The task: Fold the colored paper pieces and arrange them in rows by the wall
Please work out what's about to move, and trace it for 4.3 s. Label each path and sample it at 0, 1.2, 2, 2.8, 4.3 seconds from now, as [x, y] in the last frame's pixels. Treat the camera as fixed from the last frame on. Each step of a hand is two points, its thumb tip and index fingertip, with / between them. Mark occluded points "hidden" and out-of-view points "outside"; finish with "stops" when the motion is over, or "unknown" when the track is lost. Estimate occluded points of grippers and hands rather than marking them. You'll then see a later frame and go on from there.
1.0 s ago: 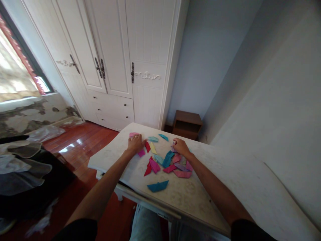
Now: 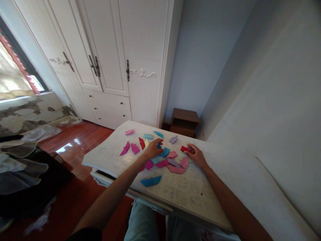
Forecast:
narrow blue folded paper: [160, 145] [126, 138] [122, 140] stops
long red folded paper: [141, 166] [141, 166] [142, 164] [146, 165] [125, 162]
wide pink folded paper: [185, 162] [185, 162] hidden [179, 147] [172, 153]
left hand: [162, 150]/[163, 141] [126, 133]/[123, 130] [143, 168]/[143, 154] [148, 166]/[146, 154] [121, 154]/[120, 151]
right hand: [184, 151]/[185, 145] [191, 148]/[189, 143] [173, 159]/[172, 150] [180, 150]/[180, 146] [181, 154]/[178, 149]

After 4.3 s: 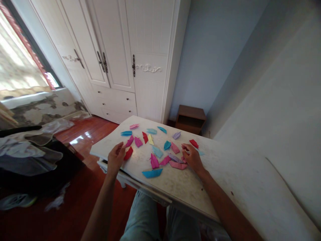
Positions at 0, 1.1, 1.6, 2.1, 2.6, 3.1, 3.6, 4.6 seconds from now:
long red folded paper: [128, 154] [144, 155] [144, 154] [142, 154] [139, 155] stops
wide pink folded paper: [175, 148] [175, 148] [180, 144] [148, 143] [135, 143] [124, 142] [115, 142] [115, 142]
long pink folded paper: [178, 165] [178, 165] [178, 165] [177, 165] [175, 165] [176, 165] [177, 166] [178, 173]
left hand: [125, 146]/[124, 143] [140, 153]/[140, 148] [139, 154]/[139, 150] [149, 142]/[148, 141] unknown
right hand: [183, 150]/[180, 145] [174, 154]/[174, 147] [180, 149]/[180, 143] [151, 149]/[152, 140] [173, 168]/[172, 160] [180, 169]/[178, 163] [182, 171]/[179, 169] [183, 161]/[182, 155]

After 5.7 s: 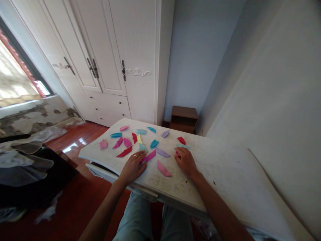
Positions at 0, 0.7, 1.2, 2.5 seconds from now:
light green folded paper: hidden [180, 147] [188, 163] [187, 162]
left hand: [146, 162]/[147, 154] [141, 159]/[143, 157] [178, 184]/[172, 193] [182, 184]/[175, 192]
right hand: [176, 154]/[173, 149] [181, 152]/[180, 146] [194, 167]/[192, 165] [204, 177]/[203, 172]

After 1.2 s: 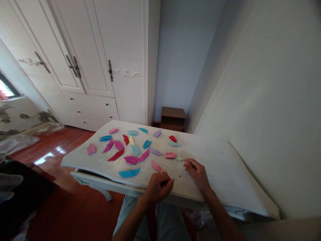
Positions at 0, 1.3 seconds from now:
right hand: [186, 162]/[183, 161] [195, 169]/[194, 166]

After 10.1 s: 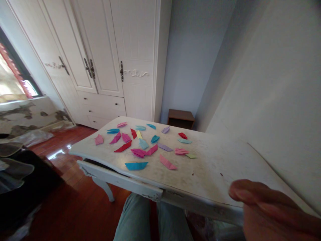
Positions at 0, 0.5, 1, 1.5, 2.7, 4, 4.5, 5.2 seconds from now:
light green folded paper: [191, 156] [191, 156] [191, 156] [192, 154] [189, 144] [194, 146] [193, 146] [197, 140]
small pink folded paper: [181, 151] [181, 151] [181, 151] [184, 151] [170, 141] stops

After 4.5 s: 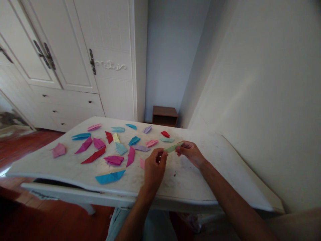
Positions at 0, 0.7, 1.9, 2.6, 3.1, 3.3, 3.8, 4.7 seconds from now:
light green folded paper: [173, 148] [179, 141] hidden [215, 132] stops
left hand: [166, 152]/[165, 152] [171, 157]/[171, 155] [175, 167]/[175, 164] [175, 169]/[176, 164] [175, 168]/[176, 164] [175, 169]/[177, 166] [175, 167]/[178, 165] [166, 146]/[166, 143]
right hand: [177, 148]/[176, 149] [182, 140]/[183, 144] unknown

